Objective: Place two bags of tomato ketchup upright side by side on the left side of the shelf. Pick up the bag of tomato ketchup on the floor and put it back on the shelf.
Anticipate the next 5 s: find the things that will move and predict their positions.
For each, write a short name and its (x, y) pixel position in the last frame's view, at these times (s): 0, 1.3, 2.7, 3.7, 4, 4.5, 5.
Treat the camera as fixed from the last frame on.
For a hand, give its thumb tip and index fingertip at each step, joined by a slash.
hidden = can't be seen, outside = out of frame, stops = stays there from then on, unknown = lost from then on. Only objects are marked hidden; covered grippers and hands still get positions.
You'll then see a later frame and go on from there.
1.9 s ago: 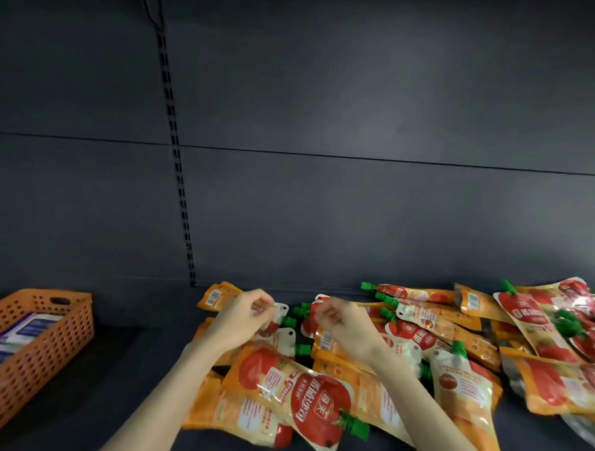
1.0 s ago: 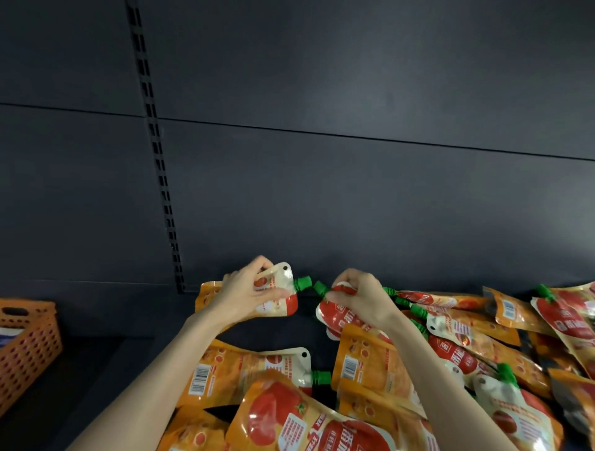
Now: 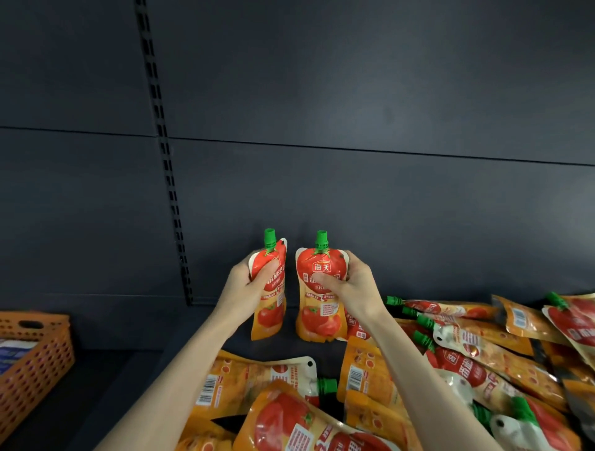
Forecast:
ketchup pouch with green cap: (269, 289) (270, 280) (280, 281) stops
ketchup pouch with green cap: (321, 293) (328, 277) (336, 275) stops
ketchup pouch with green cap: (530, 435) (530, 435) (530, 435) (530, 435) outside outside outside
left hand: (277, 259)/(279, 251) (277, 270)/(272, 254) outside/(475, 450) outside outside outside outside
right hand: (312, 270)/(323, 253) (330, 269)/(334, 252) (522, 421)/(510, 412) outside outside outside outside

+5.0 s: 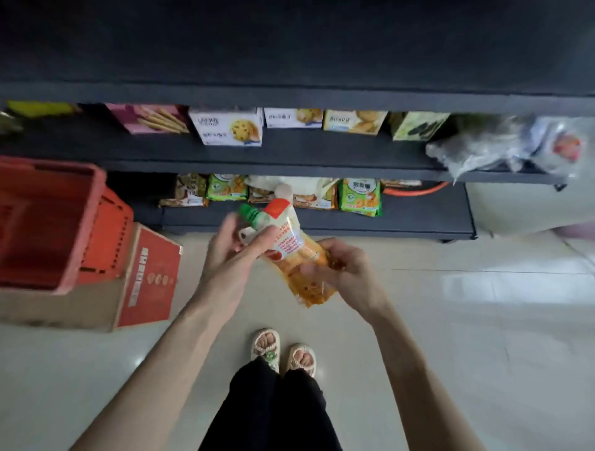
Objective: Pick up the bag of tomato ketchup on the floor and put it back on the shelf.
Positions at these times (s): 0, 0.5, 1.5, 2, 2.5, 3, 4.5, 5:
ketchup pouch with green cap: (293, 251) hidden outside outside hidden outside outside outside

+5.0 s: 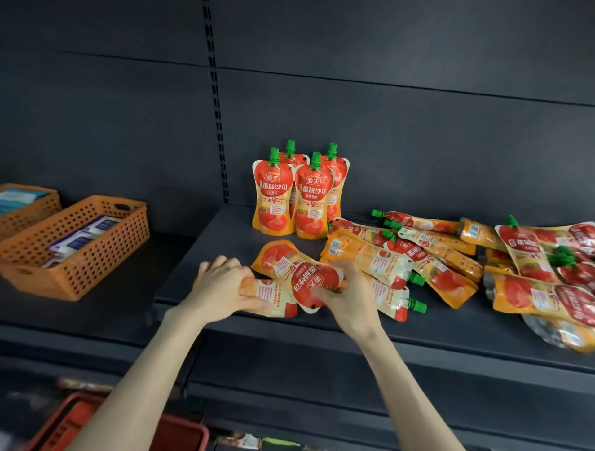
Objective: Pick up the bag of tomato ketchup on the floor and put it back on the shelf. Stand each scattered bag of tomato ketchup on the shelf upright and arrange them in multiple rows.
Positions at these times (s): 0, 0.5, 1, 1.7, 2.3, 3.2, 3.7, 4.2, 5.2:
ketchup pouch with green cap: (253, 295) (240, 252) (250, 231) (257, 220) (263, 214) (258, 203) stops
ketchup pouch with green cap: (297, 272) (303, 230) (299, 228) (304, 222) (307, 219) (308, 205) stops
ketchup pouch with green cap: (381, 298) (381, 298) (381, 298) (381, 298) (381, 298) (373, 291) (376, 318) (361, 325) (371, 267)
ketchup pouch with green cap: (367, 258) (367, 258) (367, 258) (367, 258) (367, 258) (369, 256) (381, 276) (387, 286) (418, 267)
left hand: (277, 304)/(255, 276) (242, 256)/(239, 248) (259, 212)/(266, 204) (262, 233)/(258, 210) (265, 227)/(261, 213) (373, 288)/(356, 266) (384, 323)/(342, 304) (363, 331)/(332, 299) (367, 257)/(353, 251)
right hand: (311, 285)/(328, 259) (317, 207)/(330, 187) (294, 208)/(305, 188) (295, 234)/(312, 212) (300, 230)/(317, 211) (393, 269)/(391, 259) (402, 313)/(400, 286) (420, 336)/(413, 311) (415, 236)/(429, 198)

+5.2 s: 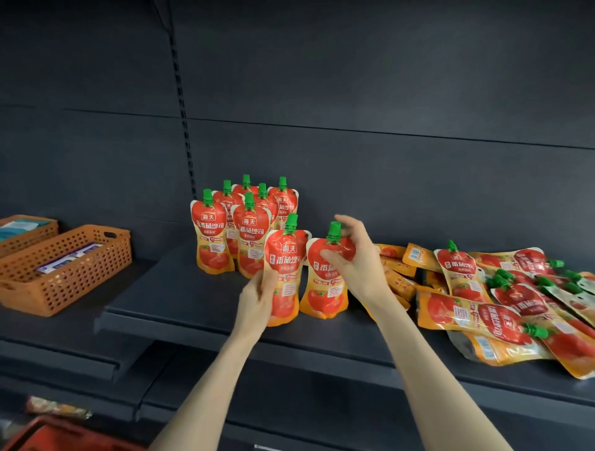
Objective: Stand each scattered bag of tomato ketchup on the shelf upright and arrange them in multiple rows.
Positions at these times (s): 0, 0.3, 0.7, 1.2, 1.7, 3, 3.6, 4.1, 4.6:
ketchup pouch with green cap: (283, 276) (268, 276) (211, 256) (205, 248) (204, 248) (212, 234) stops
ketchup pouch with green cap: (327, 277) (323, 272) (262, 258) (251, 254) (251, 254) (262, 239) stops
ketchup pouch with green cap: (370, 291) (370, 291) (370, 291) (370, 291) (370, 291) (368, 291) (364, 281) (356, 267) (289, 286)
ketchup pouch with green cap: (398, 282) (398, 282) (398, 282) (398, 282) (398, 282) (377, 266) (377, 267) (380, 260) (331, 273)
left hand: (280, 267)/(281, 265) (283, 287)/(268, 263) (224, 267)/(214, 247) (214, 270)/(209, 251) (212, 269)/(209, 251) (367, 269)/(338, 262) (359, 260)/(346, 254) (355, 248)/(349, 238) (302, 275)/(290, 253)
right hand: (323, 250)/(333, 216) (313, 285)/(333, 253) (256, 267)/(271, 247) (248, 268)/(267, 255) (251, 271)/(268, 257) (384, 263)/(390, 259) (379, 258)/(374, 254) (380, 260)/(378, 252) (333, 275)/(330, 267)

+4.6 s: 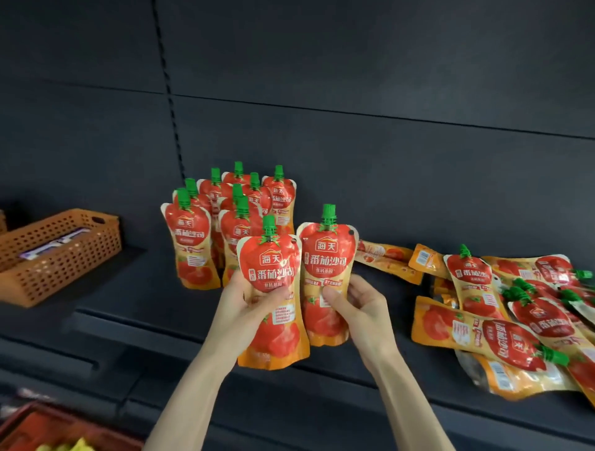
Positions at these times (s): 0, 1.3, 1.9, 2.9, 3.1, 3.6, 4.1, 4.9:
ketchup pouch with green cap: (273, 300) (164, 260) (169, 263) (176, 271) stops
ketchup pouch with green cap: (325, 283) (229, 271) (224, 272) stops
ketchup pouch with green cap: (306, 257) (306, 257) (306, 257) (306, 257) (306, 257) (316, 252) (334, 265) (340, 231)
ketchup pouch with green cap: (384, 251) (384, 251) (384, 251) (384, 251) (384, 251) (370, 246) (373, 259) (377, 236)
left hand: (289, 288)/(276, 261) (168, 288)/(163, 263) (170, 291)/(167, 267) (274, 324)/(276, 312) (326, 301)/(328, 292) (330, 252)/(304, 244) (340, 258)/(327, 261) (342, 230)/(331, 210)
right hand: (326, 288)/(324, 277) (215, 289)/(238, 274) (210, 292)/(234, 276) (341, 322)/(337, 315) (381, 296)/(375, 288) (374, 241)/(375, 236) (365, 247)/(366, 247) (395, 220)/(386, 223)

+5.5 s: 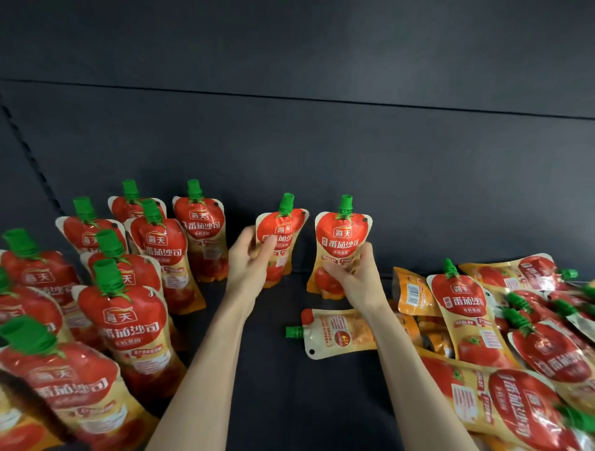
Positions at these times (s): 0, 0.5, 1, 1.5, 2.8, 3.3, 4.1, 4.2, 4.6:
ketchup pouch with green cap: (277, 246) (272, 250) (276, 247) (281, 235) stops
ketchup pouch with green cap: (338, 254) (336, 252) (334, 250) (339, 238) stops
ketchup pouch with green cap: (355, 333) (355, 333) (355, 333) (360, 337) (366, 332) (282, 323) (254, 323) (256, 321) (260, 295)
ketchup pouch with green cap: (470, 319) (470, 319) (470, 319) (470, 319) (433, 283) (343, 296) (339, 298) (338, 296) (336, 284)
left hand: (276, 235)/(274, 228) (277, 245)/(260, 239) (287, 266)/(260, 244) (329, 313)/(292, 287) (329, 261)/(312, 243) (290, 244)/(282, 227) (282, 234)/(269, 228) (280, 247)/(252, 230) (286, 289)/(256, 277)
right hand: (325, 260)/(343, 242) (326, 265)/(351, 240) (326, 264)/(350, 246) (376, 283)/(382, 265) (424, 260)/(441, 238) (337, 276)/(355, 264) (335, 282)/(351, 264) (332, 285)/(348, 266) (324, 305)/(348, 277)

